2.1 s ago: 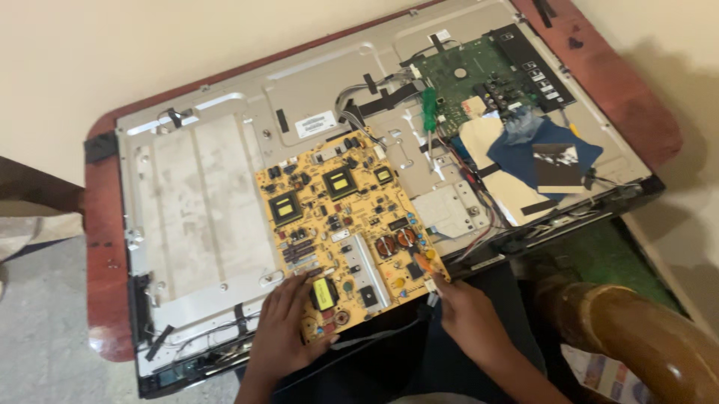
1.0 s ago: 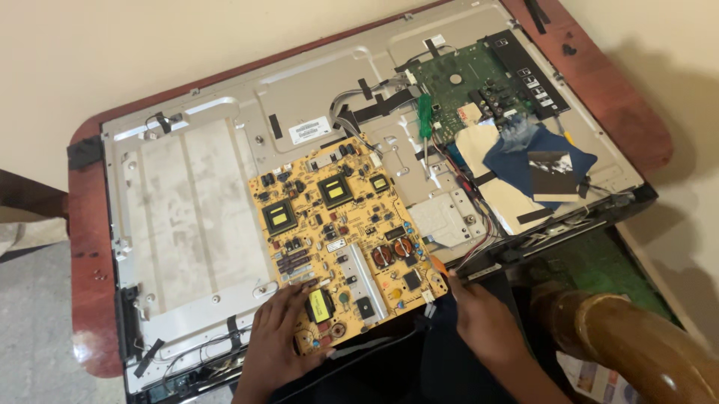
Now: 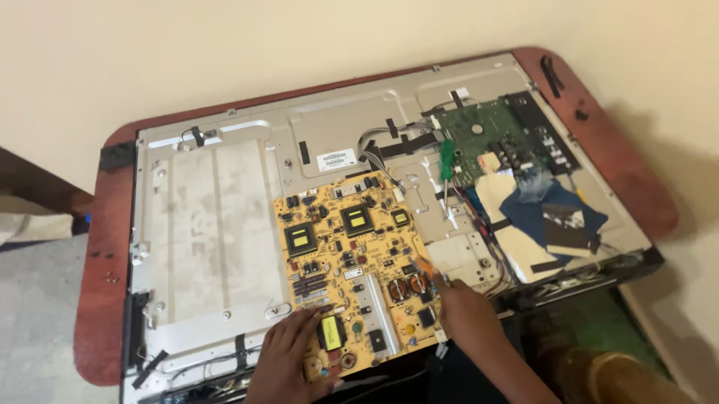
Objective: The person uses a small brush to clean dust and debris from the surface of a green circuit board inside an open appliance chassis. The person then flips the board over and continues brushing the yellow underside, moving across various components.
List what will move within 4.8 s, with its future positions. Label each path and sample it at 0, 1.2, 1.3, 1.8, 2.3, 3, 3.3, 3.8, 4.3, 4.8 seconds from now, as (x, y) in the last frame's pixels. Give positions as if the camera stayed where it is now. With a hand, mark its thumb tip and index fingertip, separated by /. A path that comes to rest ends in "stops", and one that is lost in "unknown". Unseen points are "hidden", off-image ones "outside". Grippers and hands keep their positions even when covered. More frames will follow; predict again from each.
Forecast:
orange toothbrush: (433, 274) (395, 247) (387, 253) (382, 241) (374, 259) (381, 269) (383, 265) (377, 324) (371, 332) (376, 350)
left hand: (342, 375)/(321, 307) (345, 388)/(322, 319) stops
right hand: (446, 304)/(436, 267) (412, 282)/(397, 258) (405, 278)/(390, 247) (404, 261)/(382, 240) (394, 279)/(375, 258) (396, 288)/(378, 262) (400, 284)/(381, 259) (397, 366)/(384, 328) (388, 386)/(384, 340) outside/(383, 358)

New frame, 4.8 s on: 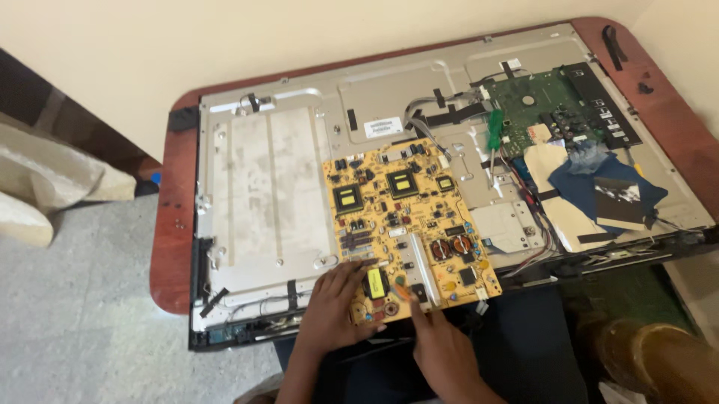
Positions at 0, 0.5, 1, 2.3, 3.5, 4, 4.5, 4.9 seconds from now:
orange toothbrush: (410, 300) (409, 303) (399, 306) (371, 285) (393, 309) (389, 324) (415, 324) (435, 318)
left hand: (385, 325)/(367, 266) (385, 322)/(367, 262) (384, 320)/(365, 260) (367, 338)/(346, 250) (364, 338)/(349, 255) (364, 336)/(352, 254) (361, 330)/(351, 253) (359, 329)/(354, 251)
right hand: (425, 352)/(417, 308) (424, 354)/(414, 309) (420, 354)/(407, 307) (391, 324)/(380, 290) (413, 344)/(383, 306) (412, 343)/(382, 317) (430, 344)/(400, 315) (459, 340)/(432, 311)

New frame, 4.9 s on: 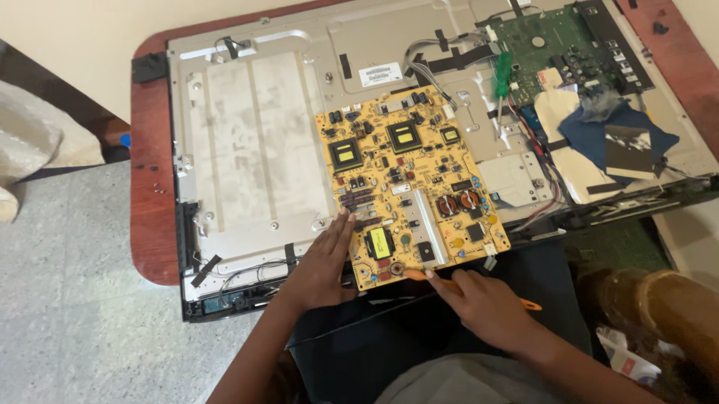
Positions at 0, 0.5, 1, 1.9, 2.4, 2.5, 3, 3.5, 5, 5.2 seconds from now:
orange toothbrush: (436, 279) (416, 285) (414, 264) (453, 256) (441, 264) (447, 262) (440, 260) (449, 259) (481, 256) (505, 272)
left hand: (358, 294)/(351, 214) (361, 295)/(350, 217) (353, 292)/(355, 217) (351, 290)/(358, 215) (353, 289)/(359, 215) (356, 288)/(359, 216) (350, 287)/(354, 214) (397, 277)/(379, 211) (463, 265)/(457, 216) (491, 269)/(477, 256)
right hand: (460, 301)/(433, 273) (425, 322)/(417, 284) (422, 306)/(423, 269) (454, 284)/(452, 255) (453, 296)/(440, 255) (458, 290)/(446, 250) (447, 295)/(441, 250) (459, 299)/(457, 263) (492, 301)/(488, 262) (524, 306)/(516, 269)

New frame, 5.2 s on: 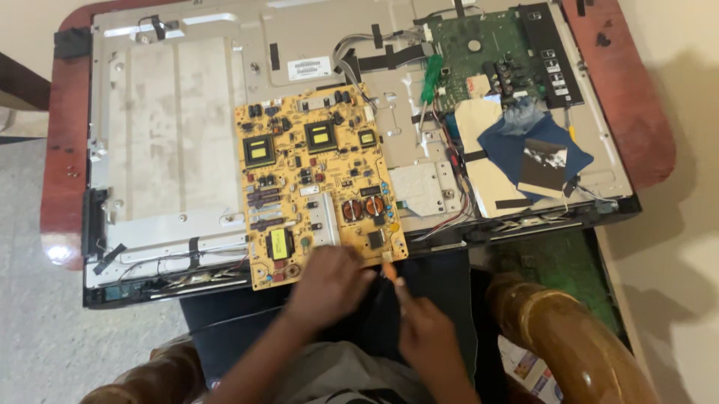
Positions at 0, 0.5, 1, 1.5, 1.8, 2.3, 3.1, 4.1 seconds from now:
orange toothbrush: (394, 278) (410, 265) (406, 248) (396, 242) (398, 245) (389, 240) (383, 238) (378, 197)
left hand: (375, 275)/(366, 261) (378, 282)/(370, 279) (375, 282)/(365, 267) (329, 220)/(308, 180) (325, 223)/(303, 186) (326, 220)/(294, 174) (323, 216)/(293, 173) (312, 213)/(315, 189)
right hand: (407, 312)/(402, 277) (414, 287)/(411, 261) (412, 284)/(410, 254) (406, 283)/(398, 251) (407, 285)/(398, 250) (398, 276)/(394, 245) (385, 276)/(382, 236) (393, 230)/(379, 191)

